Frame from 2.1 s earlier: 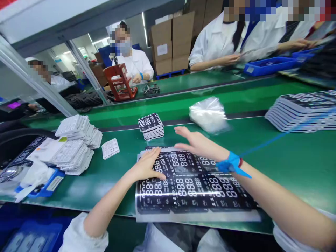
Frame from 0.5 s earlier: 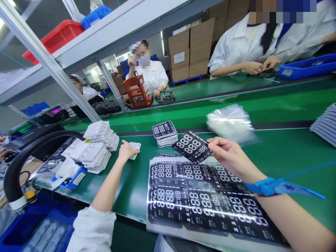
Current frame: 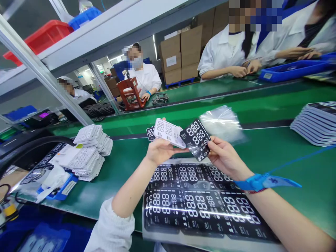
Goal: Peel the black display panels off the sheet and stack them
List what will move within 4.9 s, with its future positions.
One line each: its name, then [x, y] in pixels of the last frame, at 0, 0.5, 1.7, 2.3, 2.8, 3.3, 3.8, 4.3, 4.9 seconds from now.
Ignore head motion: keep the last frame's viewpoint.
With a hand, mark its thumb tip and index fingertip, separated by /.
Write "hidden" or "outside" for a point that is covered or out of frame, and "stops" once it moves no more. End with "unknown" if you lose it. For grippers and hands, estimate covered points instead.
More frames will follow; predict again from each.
black display panel: [197, 139] [191, 143] [189, 148] [189, 149] [195, 147] [197, 147] [196, 148] [196, 148] [191, 146]
white plastic display plate: [170, 133] [183, 154] [185, 150] [186, 149] [190, 144] [193, 144] [192, 145] [193, 147] [187, 147]
left hand: [170, 138]/[170, 119] [175, 135]/[192, 136] [172, 134]/[185, 128] [175, 136]/[186, 129] [196, 144]/[197, 140] [197, 146]/[199, 142] [197, 146]/[198, 142] [202, 148]/[200, 142] [199, 145]/[195, 138]
right hand: [206, 142]/[205, 144] [200, 144]/[210, 144] [197, 148]/[207, 149] [195, 149]/[204, 151] [189, 162]/[195, 168] [187, 160]/[196, 169] [187, 160]/[196, 169] [187, 166]/[205, 167] [194, 150]/[199, 157]

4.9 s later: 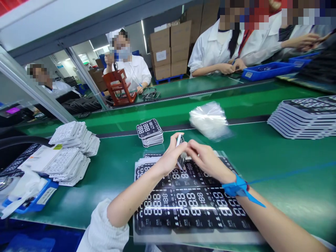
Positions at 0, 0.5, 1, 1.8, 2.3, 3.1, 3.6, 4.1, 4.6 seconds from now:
black display panel: [182, 143] [139, 121] [137, 130] [121, 146] [126, 148] hidden hidden hidden [288, 106]
white plastic display plate: [179, 146] [141, 124] hidden hidden hidden hidden hidden hidden hidden
small stack of black-faced display panels: [150, 133] [150, 133] [150, 133] [142, 134] [144, 136] hidden hidden hidden [274, 118]
row of stacked display panels: [306, 118] [306, 118] [306, 118] [306, 118] [306, 118] [306, 118] [306, 118] [306, 118] outside
clear protective film: [186, 155] [201, 139] [220, 100] hidden hidden hidden hidden hidden hidden
left hand: [191, 143]/[185, 135] [140, 121]/[132, 111] [148, 129]/[138, 128] [144, 142]/[142, 126] [146, 144]/[139, 123] [151, 129]/[143, 106] [155, 136]/[150, 116] [153, 137]/[149, 118] [151, 137]/[146, 120]
right hand: [185, 148]/[190, 154] [210, 126]/[212, 133] [207, 115]/[205, 111] [145, 142]/[148, 124] [147, 145]/[152, 122] unknown

